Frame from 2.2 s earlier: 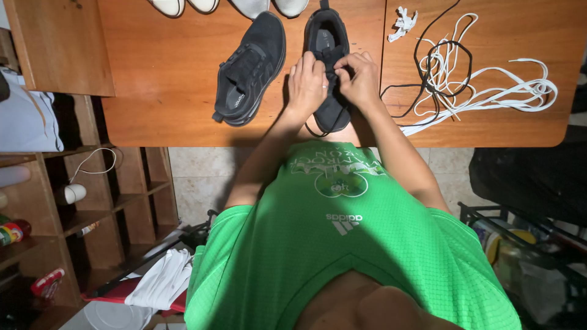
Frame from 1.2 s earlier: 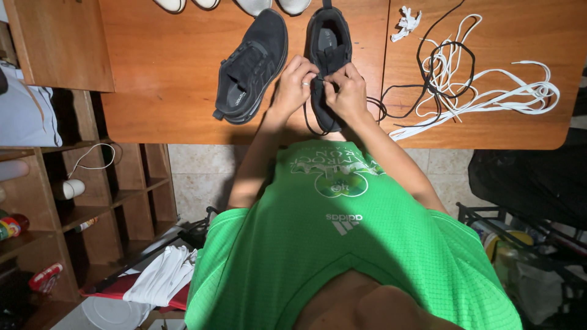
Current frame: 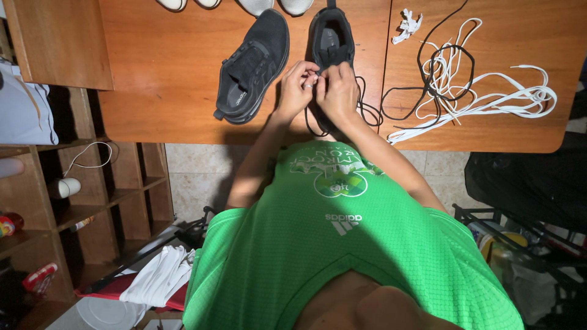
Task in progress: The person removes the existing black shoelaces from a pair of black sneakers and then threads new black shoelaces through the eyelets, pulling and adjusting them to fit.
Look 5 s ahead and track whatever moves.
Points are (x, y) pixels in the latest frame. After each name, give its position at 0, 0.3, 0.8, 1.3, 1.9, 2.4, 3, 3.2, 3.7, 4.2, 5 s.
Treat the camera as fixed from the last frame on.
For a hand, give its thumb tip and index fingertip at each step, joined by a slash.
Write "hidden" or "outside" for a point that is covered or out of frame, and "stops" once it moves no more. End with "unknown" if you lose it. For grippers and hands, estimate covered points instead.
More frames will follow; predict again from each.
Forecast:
black sneaker with laces: (331, 67) (331, 67) (331, 68) (327, 69) (324, 68) (322, 68) stops
black shoelace: (319, 76) (318, 76) (320, 78) (314, 78) (297, 62) (246, 40) (241, 43) (239, 44) (306, 70) (306, 69) (311, 71)
left hand: (312, 75)/(316, 69) (314, 77)/(314, 67) (313, 80)/(315, 67) (311, 67)/(310, 68) (268, 27)/(273, 33) outside unknown
right hand: (322, 78)/(327, 78) (325, 79)/(326, 76) (327, 76)/(331, 79) (331, 89)/(351, 69) (328, 100)/(347, 73) (314, 123)/(314, 111) (318, 115)/(319, 108) (328, 99)/(328, 96) (332, 77)/(334, 71) (326, 75)/(329, 72) (329, 81)/(328, 69)

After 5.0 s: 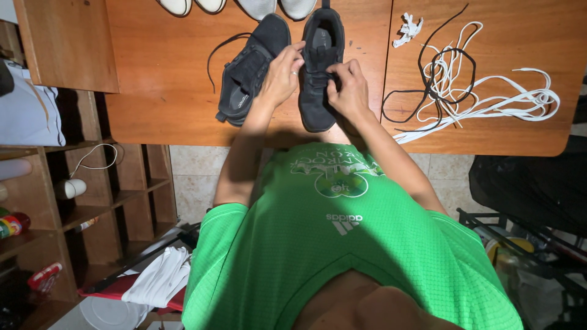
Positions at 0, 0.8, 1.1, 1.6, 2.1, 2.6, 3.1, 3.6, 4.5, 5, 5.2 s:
black shoelace: (314, 72) (300, 60) (294, 60) (294, 62) (315, 69) (318, 69) (320, 70) (330, 73) (321, 72) (329, 67) (333, 63)
left hand: (300, 60)/(298, 58) (340, 79)/(342, 67) (212, 52)/(217, 56) (204, 38)/(203, 29) (306, 67)/(307, 64) (313, 68)/(313, 65) (318, 71)/(313, 64) (324, 77)/(325, 73) (328, 76)/(324, 78) (329, 73)/(326, 73) (335, 72)/(331, 69)
right hand: (331, 82)/(330, 70) (343, 69)/(327, 46) (338, 65)/(334, 52) (338, 73)/(334, 67) (338, 72)/(333, 63) (330, 72)/(329, 67) (331, 69)/(334, 66) (339, 74)/(340, 68) (342, 66)/(340, 52) (340, 60)/(339, 57) (340, 60)/(337, 57)

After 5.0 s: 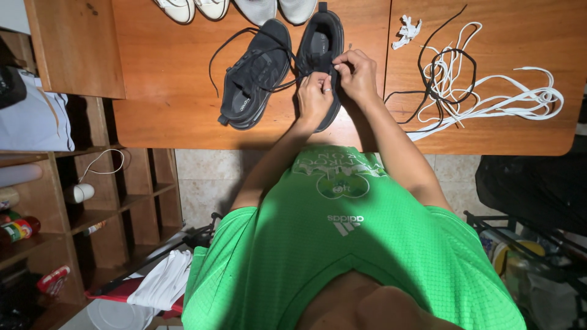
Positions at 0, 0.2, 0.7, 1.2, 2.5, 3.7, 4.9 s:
black sneaker with laces: (319, 69) (318, 68) (318, 70) (318, 69) (318, 73) (321, 79) (316, 83)
black shoelace: (328, 72) (333, 68) (328, 71) (331, 68) (343, 62) (347, 57) (319, 77)
left hand: (329, 77)/(325, 77) (335, 77)/(331, 73) (326, 81)/(325, 78) (332, 73)/(327, 70) (308, 84)/(308, 51) (319, 70)/(321, 61) (291, 81)/(288, 82)
right hand: (339, 64)/(338, 61) (340, 64)/(337, 62) (339, 66)/(338, 62) (339, 66)/(337, 63) (389, 41)/(385, 40) (365, 42)/(368, 48) (344, 76)/(349, 51)

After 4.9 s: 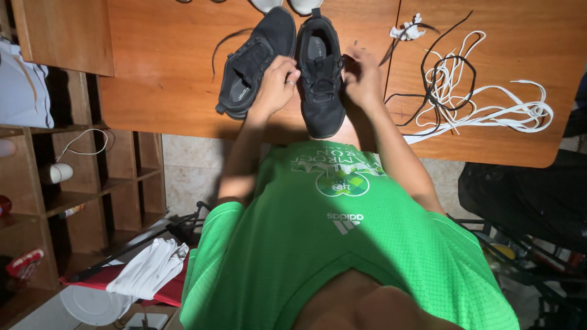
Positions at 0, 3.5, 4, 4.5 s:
black shoelace: (324, 72) (319, 53) (318, 67) (320, 70)
left hand: (296, 73)/(293, 74) outside/(317, 8) (171, 16)/(175, 11) (184, 51)/(169, 41)
right hand: (350, 73)/(356, 47) outside/(349, 2) (470, 6)/(459, 10) (423, 39)/(420, 33)

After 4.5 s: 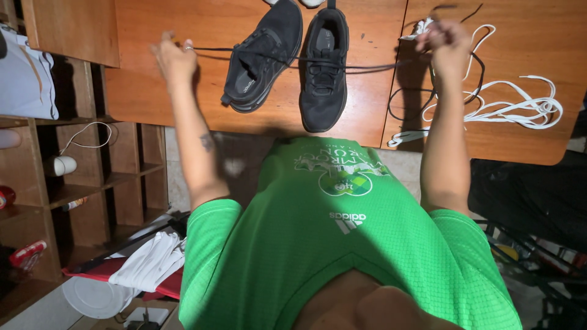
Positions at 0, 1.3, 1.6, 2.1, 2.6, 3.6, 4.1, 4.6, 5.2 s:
left hand: (186, 41)/(171, 30) (311, 78)/(314, 64) (314, 77)/(316, 63) (311, 77)/(309, 59) (302, 62)/(302, 58) (288, 53)/(288, 49) (176, 43)/(176, 36) (159, 40)/(156, 46) (311, 87)/(311, 77)
right hand: (433, 32)/(430, 26) (343, 71)/(339, 63) (340, 76)/(339, 66) (329, 77)/(338, 71) (345, 62)/(345, 59) (376, 44)/(374, 40) (480, 26)/(475, 16) (506, 41)/(507, 39) (354, 78)/(349, 75)

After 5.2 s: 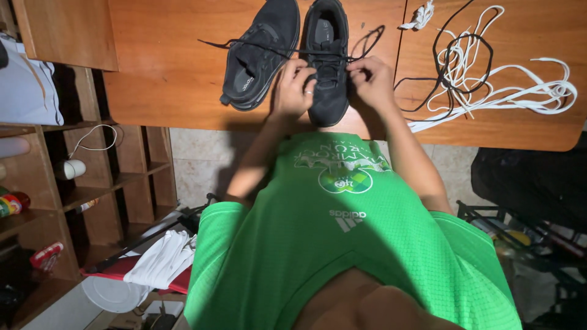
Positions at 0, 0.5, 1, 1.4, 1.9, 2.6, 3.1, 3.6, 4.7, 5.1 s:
black sneaker with laces: (327, 63) (320, 59) (319, 48) (316, 43) (320, 40) (317, 40) (318, 46) stops
black shoelace: (327, 57) (320, 54) (317, 41) (314, 35) (319, 32) (316, 30) (318, 38) (321, 39) stops
left hand: (313, 82)/(313, 71) (312, 76)/(309, 67) (309, 63)/(308, 54) (307, 60)/(305, 52) (307, 58)/(302, 48) (299, 50)/(294, 40) (305, 52)/(307, 39) (311, 54)/(310, 47) (303, 58)/(308, 54) (311, 47)/(300, 54)
right hand: (357, 71)/(352, 67) (336, 71)/(334, 64) (342, 56)/(342, 41) (342, 39)/(342, 20) (347, 36)/(346, 16) (345, 36)/(341, 22) (335, 47)/(333, 41) (336, 52)/(337, 46) (336, 55)/(336, 51) (334, 48)/(342, 48)

